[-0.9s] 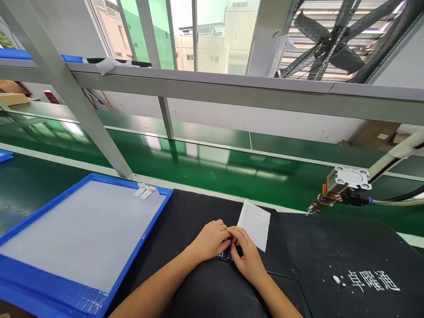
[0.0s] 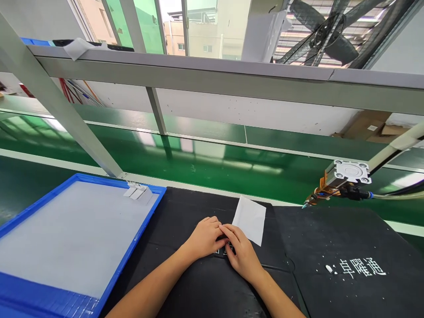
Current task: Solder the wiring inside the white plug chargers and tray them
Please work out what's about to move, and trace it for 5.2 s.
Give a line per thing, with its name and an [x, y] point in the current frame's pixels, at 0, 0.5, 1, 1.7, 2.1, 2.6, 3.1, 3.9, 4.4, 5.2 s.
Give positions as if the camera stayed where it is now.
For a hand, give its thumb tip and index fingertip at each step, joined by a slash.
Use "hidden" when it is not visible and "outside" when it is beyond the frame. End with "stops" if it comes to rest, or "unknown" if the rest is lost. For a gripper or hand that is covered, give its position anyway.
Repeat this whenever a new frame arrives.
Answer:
left hand: [226, 239]/[223, 236] [228, 238]/[223, 234] [224, 230]/[222, 232] [224, 232]/[223, 235] stops

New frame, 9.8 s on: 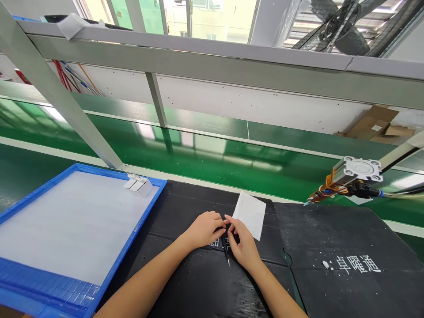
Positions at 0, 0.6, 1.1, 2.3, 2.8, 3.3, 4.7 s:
left hand: [224, 229]/[223, 229] [223, 229]/[223, 230] [223, 229]/[224, 229] [223, 229]/[224, 228] [223, 229]/[225, 228] [215, 213]/[219, 209] [259, 182]/[248, 162]
right hand: [231, 230]/[224, 216] [231, 232]/[223, 216] [232, 232]/[223, 216] [233, 231]/[224, 216] [234, 230]/[223, 216] [233, 231]/[222, 217] [224, 230]/[217, 223]

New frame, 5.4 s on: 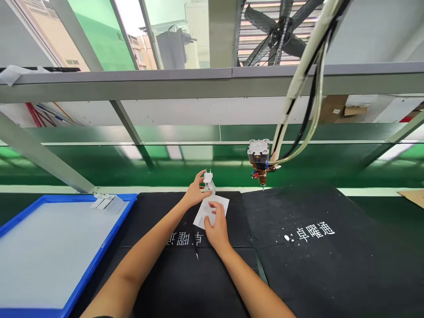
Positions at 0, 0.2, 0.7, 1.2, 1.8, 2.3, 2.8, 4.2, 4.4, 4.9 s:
white plug charger: [209, 181] [188, 197] [176, 215] [177, 212] [176, 214] [145, 209] [139, 208] [155, 205] [155, 205] [163, 209]
gold hanging dispenser gun: [260, 161] [260, 161] [260, 161] [260, 161] [260, 161] [260, 161] [236, 156] [147, 186] [140, 188] [135, 192]
left hand: [210, 192]/[206, 171] [196, 208]/[197, 189] [194, 216]/[198, 200] [196, 215]/[199, 204] [204, 224]/[205, 202] [188, 209]/[189, 191] [180, 205]/[185, 197] [189, 208]/[186, 197] [189, 207]/[188, 198] [193, 212]/[193, 198]
right hand: [208, 218]/[206, 203] [203, 221]/[205, 199] [197, 223]/[198, 204] [197, 221]/[203, 205] [197, 222]/[204, 206] [263, 192]/[277, 184] [222, 174]/[228, 167] [160, 200]/[165, 185] [155, 204]/[163, 183] unknown

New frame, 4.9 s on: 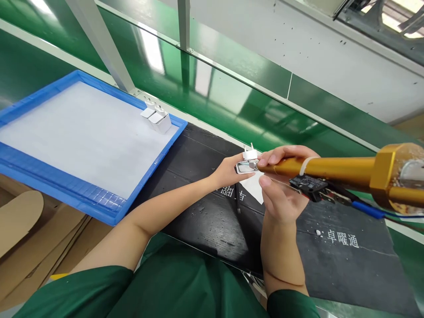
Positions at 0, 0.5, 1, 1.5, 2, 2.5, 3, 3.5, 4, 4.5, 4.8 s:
white plug charger: [247, 164] [248, 165] [239, 155] [239, 161] [239, 162] [245, 171] [248, 179] [251, 190] [253, 199] [252, 200] [249, 194]
gold hanging dispenser gun: [370, 161] hidden hidden [398, 146] [404, 145] [413, 168] outside stops
thin black pick tool: [237, 198] [237, 198] [237, 198] [237, 198] [237, 198] [237, 198] [263, 209] [320, 233] [289, 223] [293, 222] [302, 225]
left hand: [254, 174]/[255, 157] [255, 175]/[256, 158] [244, 163]/[245, 152] [249, 163]/[249, 157] [250, 165]/[249, 159] [255, 179]/[255, 168] [257, 189]/[259, 176] [259, 200]/[257, 189] [261, 212]/[255, 203] [259, 213]/[254, 203] [257, 203]/[256, 193]

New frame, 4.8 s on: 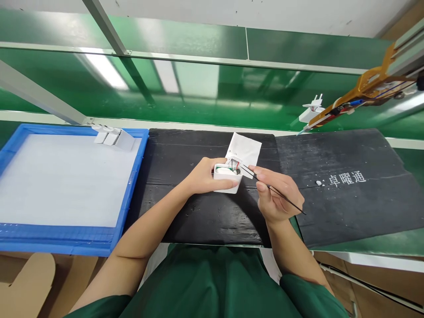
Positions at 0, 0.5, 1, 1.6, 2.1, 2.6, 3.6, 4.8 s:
white plug charger: [227, 177] [228, 181] [228, 182] [230, 163] [228, 169] [231, 174] [235, 165] [221, 133]
thin black pick tool: [275, 190] [263, 188] [265, 188] [282, 169] [256, 179] [247, 193] [250, 170] [232, 143]
left hand: [236, 183]/[236, 172] [237, 189]/[237, 178] [238, 190]/[237, 180] [230, 167]/[234, 154] [230, 165]/[230, 146] [236, 171]/[237, 148] [233, 172]/[236, 167] [211, 145]/[187, 112]
right hand: [257, 180]/[258, 175] [250, 178]/[247, 175] [250, 179]/[249, 175] [264, 167]/[261, 159] [241, 170]/[240, 163] [236, 173]/[235, 167] [237, 162]/[235, 157] [220, 138]/[223, 126]

